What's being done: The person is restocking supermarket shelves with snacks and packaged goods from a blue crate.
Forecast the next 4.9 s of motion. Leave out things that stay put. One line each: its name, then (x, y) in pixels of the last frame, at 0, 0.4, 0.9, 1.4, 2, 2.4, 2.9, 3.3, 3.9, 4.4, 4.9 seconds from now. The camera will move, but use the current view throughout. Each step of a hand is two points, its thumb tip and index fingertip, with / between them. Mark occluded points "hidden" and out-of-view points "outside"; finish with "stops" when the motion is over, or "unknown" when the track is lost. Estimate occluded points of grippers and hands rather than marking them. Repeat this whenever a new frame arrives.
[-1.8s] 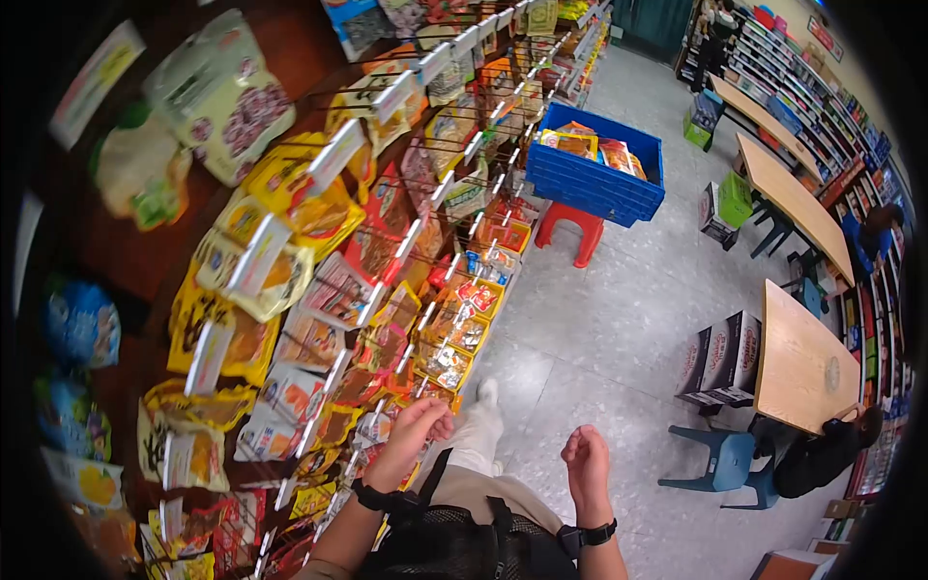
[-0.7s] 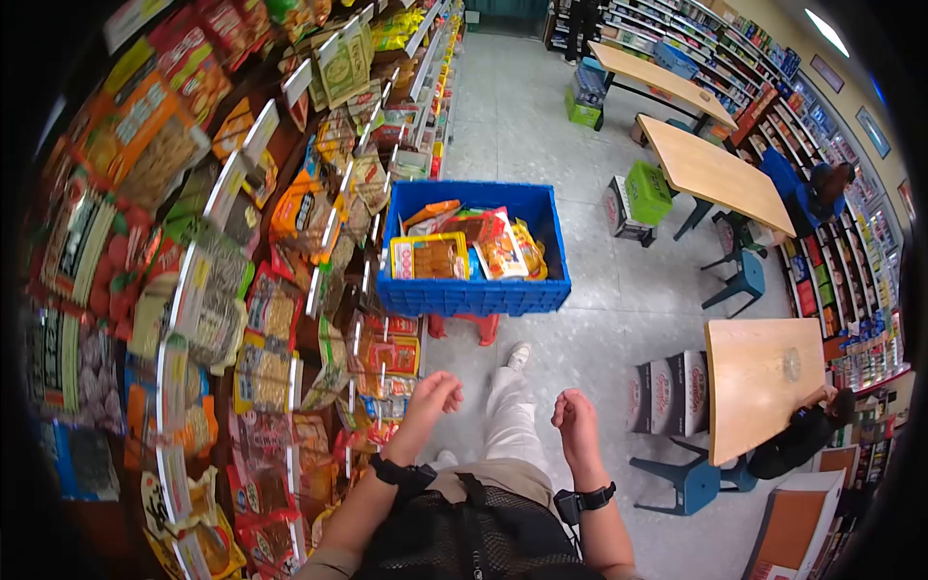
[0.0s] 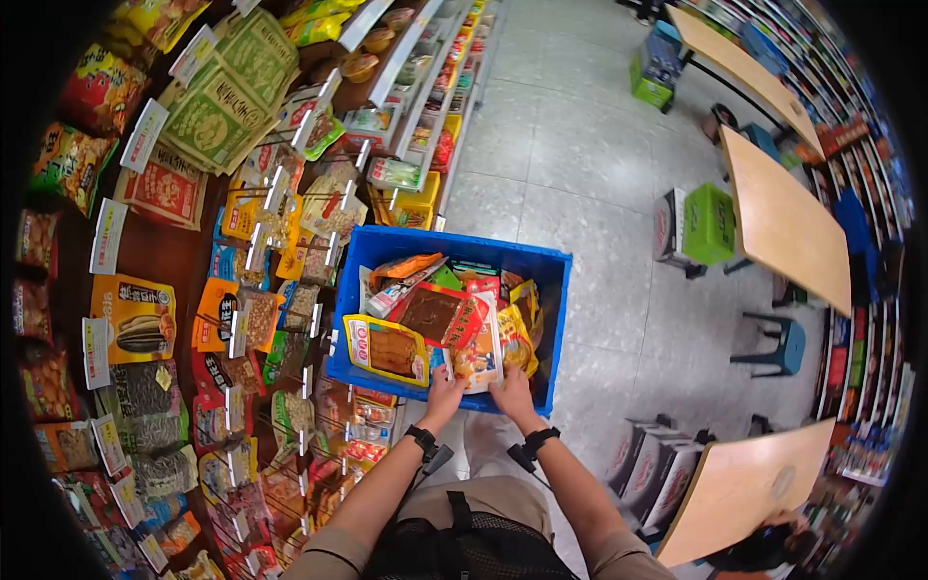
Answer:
white and orange snack pouch: (476, 352) (490, 354) (483, 392) (461, 496) (430, 547) (515, 486) (631, 352) (667, 258) (644, 75) (608, 75) (622, 151)
left hand: (462, 379)/(443, 367) (462, 388)/(447, 378) (447, 469)/(442, 457) (440, 566)/(439, 540) outside (541, 569)/(527, 547) (696, 374)/(679, 363) (732, 245)/(716, 238) (668, 33)/(661, 37) (638, 34)/(629, 45) (684, 106)/(671, 120)
right hand: (491, 383)/(510, 363) (487, 384)/(496, 370) (474, 398)/(466, 403) (447, 557)/(442, 538) outside (564, 541)/(550, 528) (728, 364)/(705, 350) (740, 260)/(723, 254) (686, 49)/(675, 50) (647, 40)/(634, 42) (670, 99)/(659, 109)

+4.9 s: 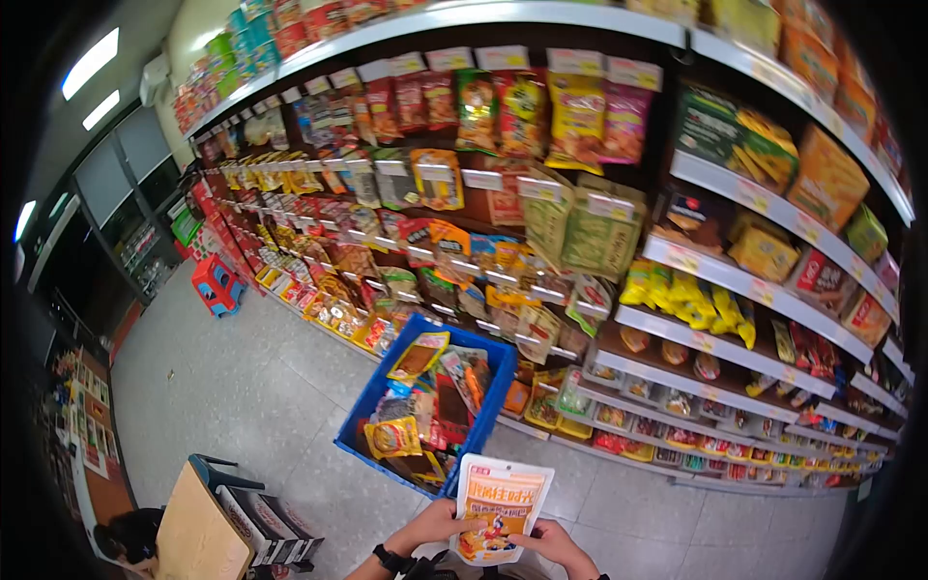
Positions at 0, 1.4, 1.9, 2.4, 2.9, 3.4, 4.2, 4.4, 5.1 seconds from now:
white and orange snack pouch: (499, 509) (199, 364) (203, 326) (195, 295) (207, 267) (234, 235) (259, 225) stops
left hand: (481, 526)/(481, 520) (186, 359)/(190, 361) (184, 312)/(188, 315) (177, 280)/(181, 283) (192, 253)/(195, 256) (222, 219)/(224, 222) (243, 208)/(247, 209) stops
right hand: (510, 538)/(507, 528) (193, 353)/(202, 356) (189, 314)/(201, 320) (182, 282)/(189, 285) (195, 253)/(199, 256) (227, 221)/(228, 226) (248, 211)/(250, 214) (246, 210)/(249, 214) unknown

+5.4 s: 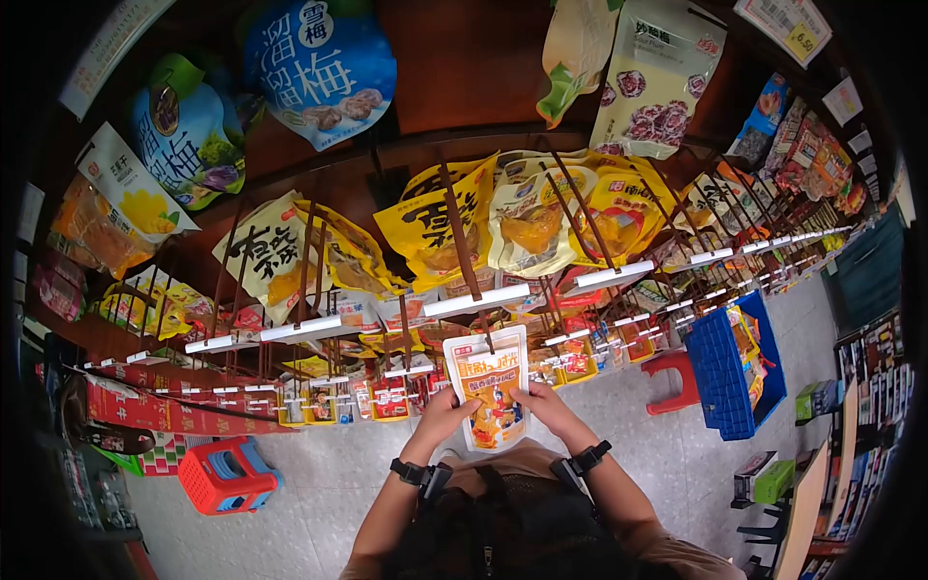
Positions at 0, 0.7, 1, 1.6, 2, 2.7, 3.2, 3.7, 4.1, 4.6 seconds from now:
white and orange snack pouch: (490, 389) (482, 308) stops
yellow snack pouch with red ring: (755, 395) (755, 395) (755, 395) (755, 395) (755, 395) (755, 395) (751, 390) (747, 385) (760, 401) (727, 443)
left hand: (480, 405)/(480, 393) (450, 371)/(443, 364) (428, 441)/(431, 445) (543, 414)/(541, 418) (699, 406)/(694, 410) (764, 361)/(761, 365) (789, 366)/(785, 370) (790, 375)/(784, 376) (804, 365)/(799, 371) (776, 441)/(771, 441)
right hand: (513, 394)/(506, 391) (529, 335)/(528, 330) (582, 442)/(576, 442) (648, 487)/(643, 488) (716, 475)/(715, 472) (778, 411)/(774, 408) (789, 387)/(788, 385) (789, 380)/(787, 381) (806, 374)/(803, 376) (784, 429)/(777, 427)

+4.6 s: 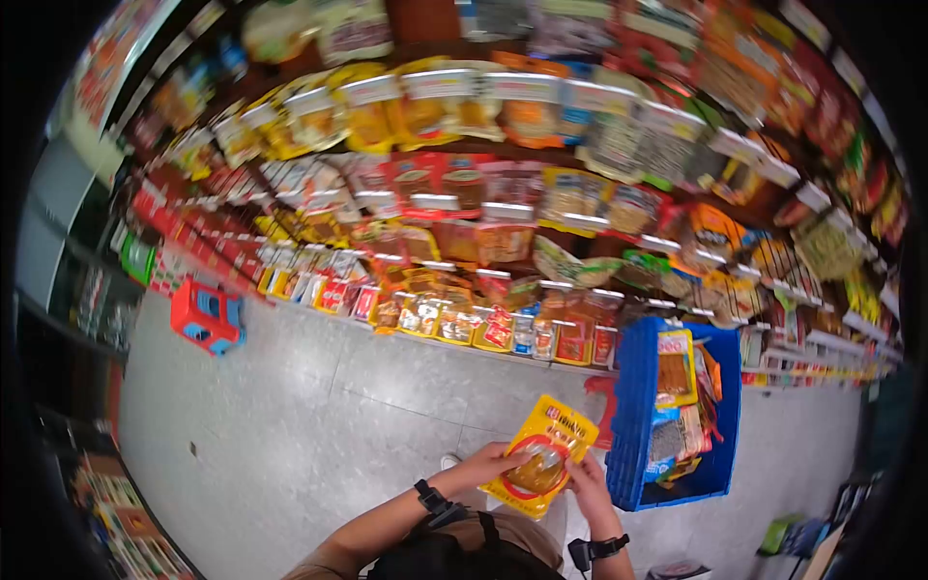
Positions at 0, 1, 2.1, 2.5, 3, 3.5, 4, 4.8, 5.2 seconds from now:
yellow snack pouch with red ring: (541, 455) (334, 372) (251, 212) (245, 209) (274, 208) (306, 206) (323, 214) (324, 225) (318, 218)
left hand: (528, 455)/(535, 460) (247, 370)/(264, 370) (195, 185)/(201, 177) (195, 175)/(202, 169) (214, 167)/(226, 157) (245, 159)/(258, 150) (263, 166)/(278, 156) (273, 184)/(288, 174) (274, 178)/(286, 172)
right hand: (571, 459)/(565, 450) (268, 339)/(271, 334) (203, 171)/(215, 160) (205, 168)/(215, 161) (231, 162)/(243, 156) (262, 156)/(281, 147) (284, 159)/(303, 150) (293, 173)/(310, 165) (294, 172)/(309, 165)

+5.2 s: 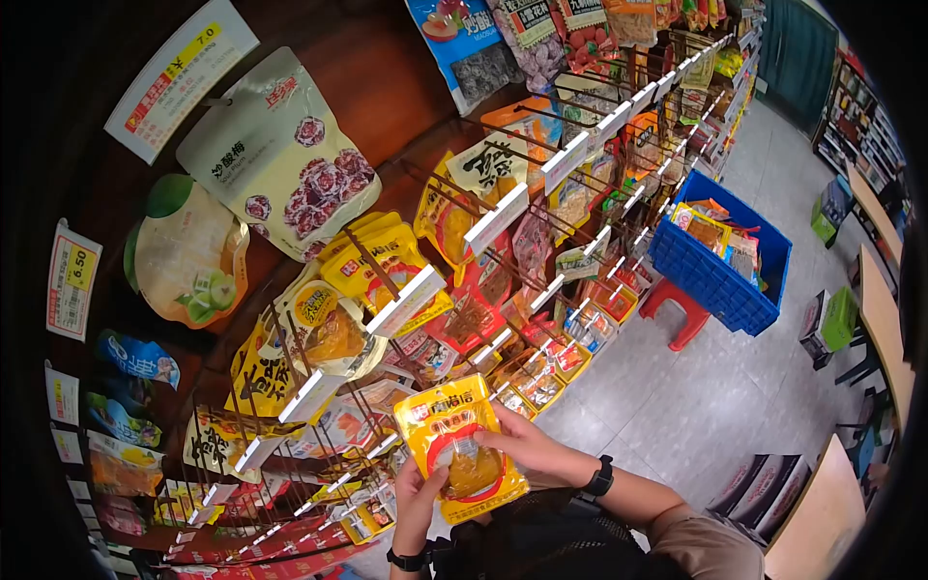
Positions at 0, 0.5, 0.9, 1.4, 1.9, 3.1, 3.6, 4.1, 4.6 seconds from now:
yellow snack pouch with red ring: (460, 448) (454, 435) (480, 432) (485, 430) (424, 474) (281, 572) (265, 566) (271, 551) (284, 537)
yellow snack pouch with red ring: (448, 220) (448, 220) (459, 218) (479, 226) (443, 234) stops
left hand: (446, 468)/(441, 448) (441, 456)/(432, 434) (464, 449)/(454, 429) (468, 444)/(460, 424) (412, 496)/(410, 478) outside/(277, 569) (264, 579)/(263, 565) (267, 562)/(269, 550) (277, 550)/(278, 535)
right hand: (477, 435)/(464, 412) (493, 314)/(483, 305) (483, 225)/(486, 235) (499, 252)/(507, 245) (456, 374)/(461, 345) outside/(284, 561) (274, 573)/(268, 557) (277, 559)/(274, 541) (295, 544)/(291, 525)

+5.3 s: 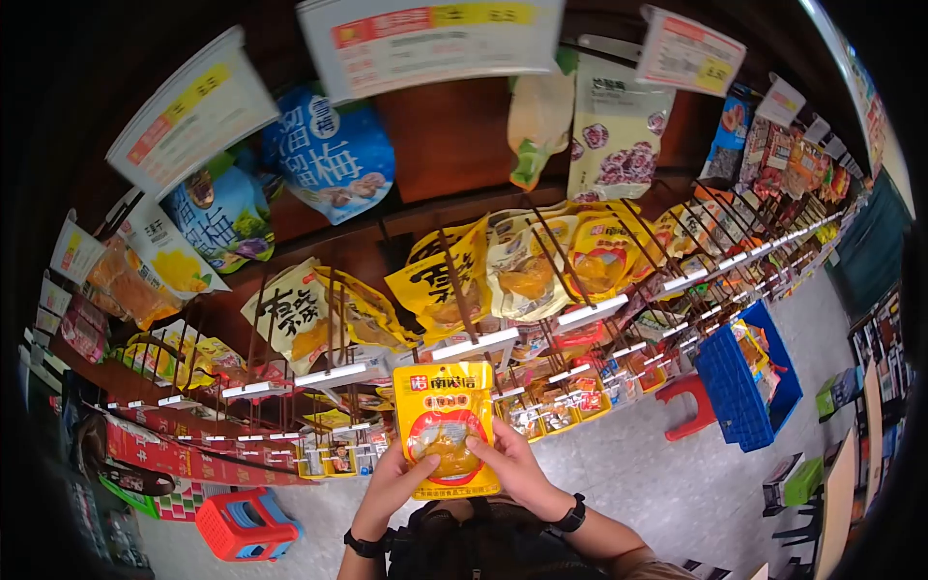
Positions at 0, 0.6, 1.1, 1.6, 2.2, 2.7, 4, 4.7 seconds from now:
yellow snack pouch with red ring: (448, 429) (572, 412) (614, 404) (630, 382) (663, 363) (642, 378) (633, 359) (666, 331)
left hand: (436, 457)/(433, 432) (558, 444)/(554, 428) (599, 431)/(593, 416) (614, 421)/(606, 385) (644, 415)/(640, 381) (629, 416)/(625, 389) (618, 390)/(612, 370) (654, 364)/(648, 351)
right hand: (473, 442)/(465, 421) (595, 426)/(586, 404) (628, 440)/(634, 391) (640, 418)/(645, 376) (671, 400)/(677, 362) (655, 408)/(657, 375) (656, 386)/(648, 368) (690, 357)/(680, 336)

